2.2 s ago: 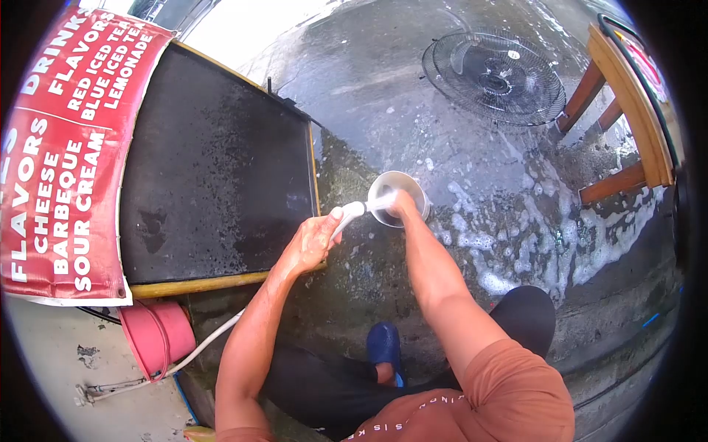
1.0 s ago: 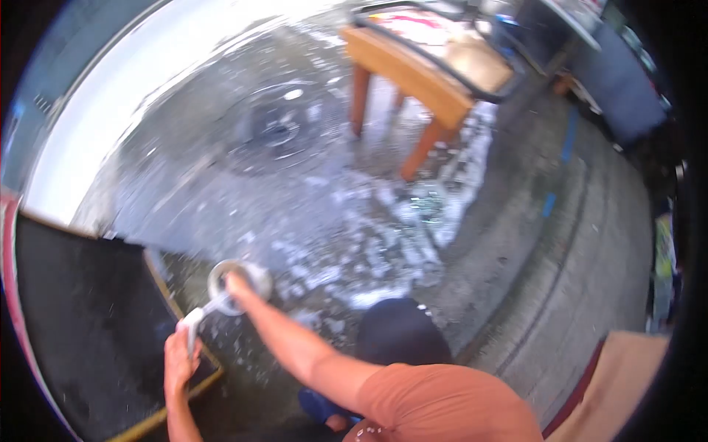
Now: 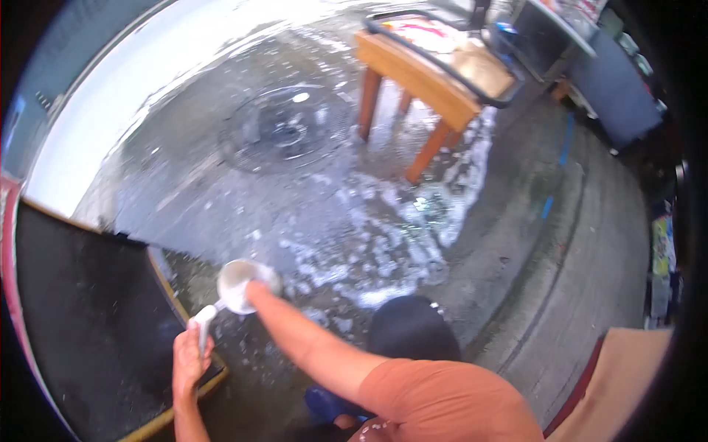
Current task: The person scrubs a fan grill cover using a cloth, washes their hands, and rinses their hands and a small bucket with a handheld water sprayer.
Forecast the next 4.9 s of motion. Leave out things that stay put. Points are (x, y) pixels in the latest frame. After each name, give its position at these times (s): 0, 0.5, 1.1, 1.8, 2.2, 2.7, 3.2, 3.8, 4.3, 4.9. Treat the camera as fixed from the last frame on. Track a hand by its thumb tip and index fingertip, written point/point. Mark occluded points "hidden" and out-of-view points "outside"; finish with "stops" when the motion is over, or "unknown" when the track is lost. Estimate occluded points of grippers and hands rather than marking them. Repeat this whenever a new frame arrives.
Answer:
white handheld water sprayer: (204, 322) (194, 319) (194, 318) (170, 317) (176, 316) (177, 316) (164, 314) (152, 313) (135, 323) (160, 313)
small white plastic bucket: (247, 286) (247, 286) (247, 286) (247, 286) (247, 286) (247, 286) (247, 286) (210, 291) (205, 226) (237, 266)
dark scrubbing cloth: hidden hidden (222, 279) (185, 278) (194, 282) hidden hidden hidden (238, 247) (228, 261)
left hand: (190, 319)/(209, 346) (184, 317)/(202, 347) (182, 317)/(201, 347) (157, 318)/(181, 344) (164, 316)/(185, 345) (166, 317)/(186, 346) (156, 315)/(173, 344) (140, 318)/(164, 344) (122, 327)/(152, 351) (146, 315)/(173, 343)
right hand: (232, 305)/(236, 292) (228, 279)/(235, 286) (226, 283)/(231, 285) (186, 264)/(182, 263) (188, 274)/(187, 269) (192, 283)/(196, 282) (214, 297)/(219, 296) (206, 279)/(206, 276) (229, 219)/(222, 219) (238, 281)/(237, 279)

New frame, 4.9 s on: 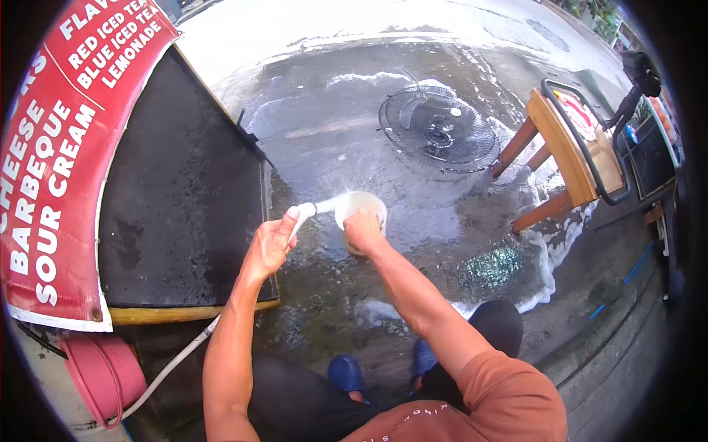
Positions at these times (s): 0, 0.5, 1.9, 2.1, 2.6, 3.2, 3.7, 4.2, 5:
white handheld water sprayer: (301, 215) (309, 221) (315, 228) (316, 229) (311, 231) (295, 267) (288, 282) (289, 283) (277, 287)
small white plastic bucket: (361, 219) (352, 231) stops
dark scrubbing cloth: (366, 209) (357, 214) (355, 226) (357, 227) (355, 231) stops
left hand: (291, 209)/(288, 248) (298, 211)/(298, 251) (307, 219)/(300, 256) (307, 222)/(300, 257) (305, 225)/(300, 252) (290, 239)/(295, 247) (293, 212)/(290, 219) (295, 221)/(296, 221) (284, 213)/(286, 206)
right hand: (353, 231)/(352, 229) (341, 207)/(349, 208) (348, 220)/(346, 219) (347, 214)/(349, 215) (325, 211)/(330, 209) (292, 263)/(302, 247) (285, 283)/(293, 261) (287, 282)/(293, 262) (275, 289)/(274, 266)

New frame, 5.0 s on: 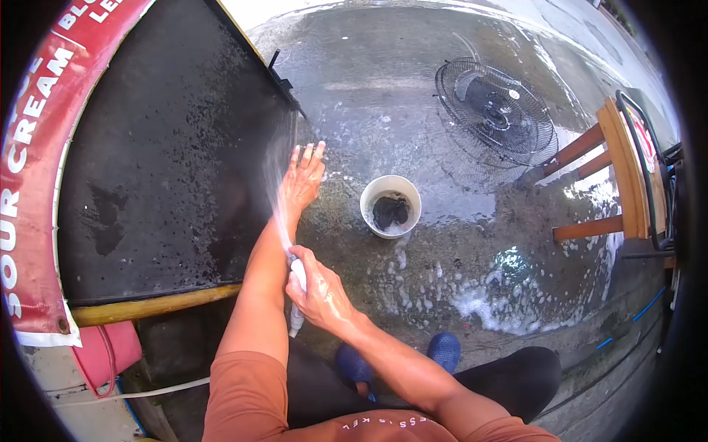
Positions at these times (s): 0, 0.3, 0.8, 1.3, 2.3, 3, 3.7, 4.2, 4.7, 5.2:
white handheld water sprayer: (298, 275) (307, 271) (321, 263) (322, 262) (351, 239) (364, 211) (344, 230) (337, 232) (339, 221) (342, 223)
left hand: (315, 176)/(318, 167) (326, 183)/(322, 190) (337, 192)/(332, 194) (334, 185)/(330, 197) (349, 234)/(322, 266) (358, 188)/(344, 250) (331, 210)/(325, 259) (320, 214)/(318, 262) (322, 202)/(319, 252) (329, 210)/(321, 257)
right hand: (295, 277)/(297, 248) (303, 270)/(308, 244) (318, 260)/(330, 237) (318, 259)/(331, 237) (384, 186)/(383, 190) (437, 199)/(441, 199) (422, 212)/(421, 210) (370, 223)/(371, 218) (378, 214)/(378, 215) (380, 213)/(383, 210)

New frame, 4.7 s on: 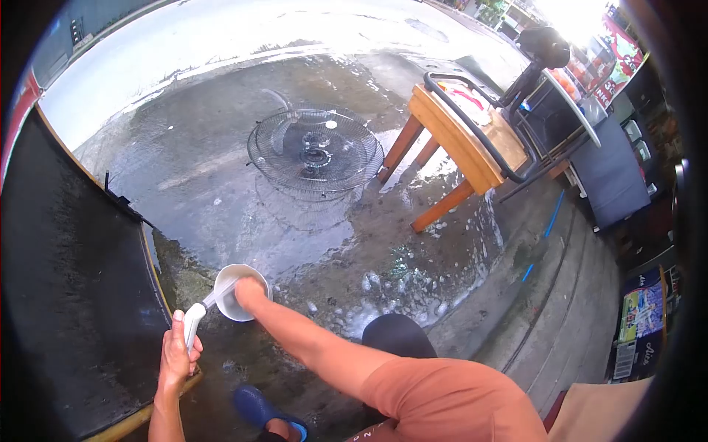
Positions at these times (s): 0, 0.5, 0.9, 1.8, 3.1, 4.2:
left hand: (171, 312)/(193, 352) (179, 316)/(198, 355) (183, 317)/(199, 351) (186, 316)/(201, 352) stops
right hand: (239, 293)/(240, 294) (243, 291)/(245, 286) (247, 304)/(248, 299) (240, 302)/(239, 300) (240, 301)/(244, 294) (230, 275)/(223, 276)

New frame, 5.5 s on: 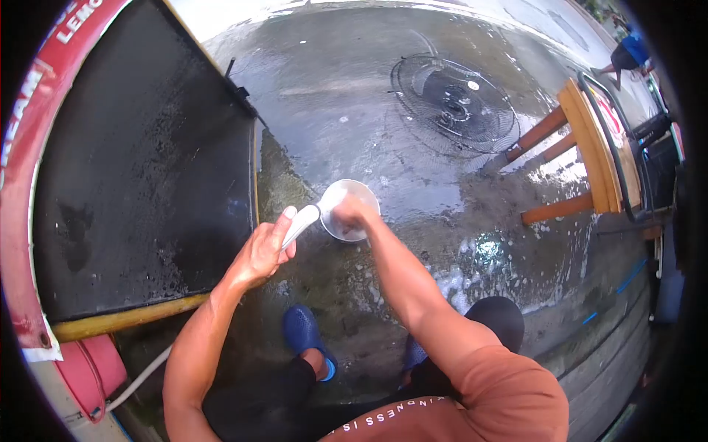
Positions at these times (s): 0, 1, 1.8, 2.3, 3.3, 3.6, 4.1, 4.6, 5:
white handheld water sprayer: (302, 221) (274, 207) (283, 222) (281, 221) (260, 197) (260, 196) (264, 200) (255, 197) (246, 193)
small white plastic bucket: (350, 210) (350, 210) (350, 210) (350, 210) (350, 210) (350, 210) (350, 210) (349, 204) (351, 169)
dark scrubbing cloth: hidden (291, 154) (295, 188) (300, 169) (340, 149) (349, 142) (352, 185) (370, 191) (393, 155)
left hand: (288, 208)/(285, 257) (263, 199)/(260, 245) (274, 212)/(264, 257) (271, 211)/(262, 256) (242, 189)/(250, 239) (242, 186)/(249, 239) (248, 189)/(253, 240) (236, 188)/(247, 236) (227, 180)/(243, 231)
right hand: (334, 213)/(333, 213) (282, 153)/(283, 154) (284, 183)/(286, 182) (290, 164)/(289, 171) (344, 123)/(340, 133) (356, 111)/(354, 123) (351, 235)/(352, 220) (367, 203)/(366, 199) (379, 136)/(376, 141)

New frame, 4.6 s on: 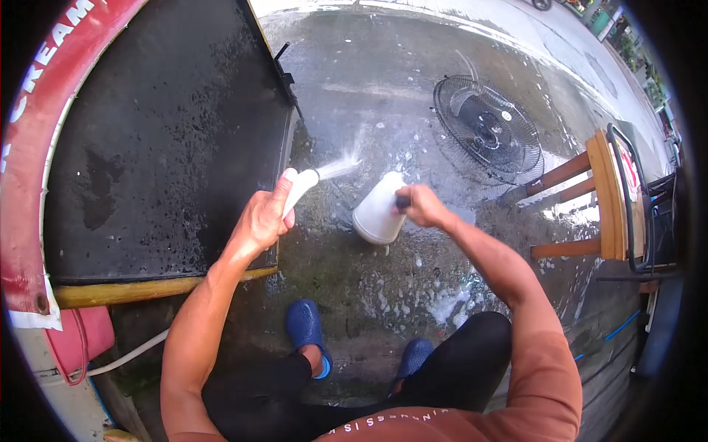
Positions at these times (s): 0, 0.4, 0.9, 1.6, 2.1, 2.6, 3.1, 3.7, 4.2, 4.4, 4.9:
white handheld water sprayer: (302, 186) (294, 180) (308, 180) (336, 206) (347, 224) (348, 227) (337, 207) stops
small white plastic bucket: (381, 210) (388, 177) (418, 212) (402, 223) (371, 202) stops
dark scrubbing cloth: (403, 201) (429, 170) (413, 193) (426, 200) (392, 232) (378, 233) (361, 213) (365, 199) (369, 196) (376, 191) (367, 198)
left hand: (287, 173)/(284, 224) (278, 163)/(282, 217) (291, 160)/(292, 220) (324, 187)/(310, 244) (341, 206)/(319, 256) (342, 209)/(320, 256) (328, 192)/(312, 241) stops
right hand: (397, 212)/(397, 208) (418, 149)/(414, 154) (408, 206)/(414, 197) (415, 212)/(414, 204) (387, 217)/(381, 212) (376, 231)/(378, 227) (365, 203)/(364, 198) (367, 190)/(371, 200) (368, 184)/(368, 190) (372, 181)/(370, 188) (367, 187)/(365, 188)

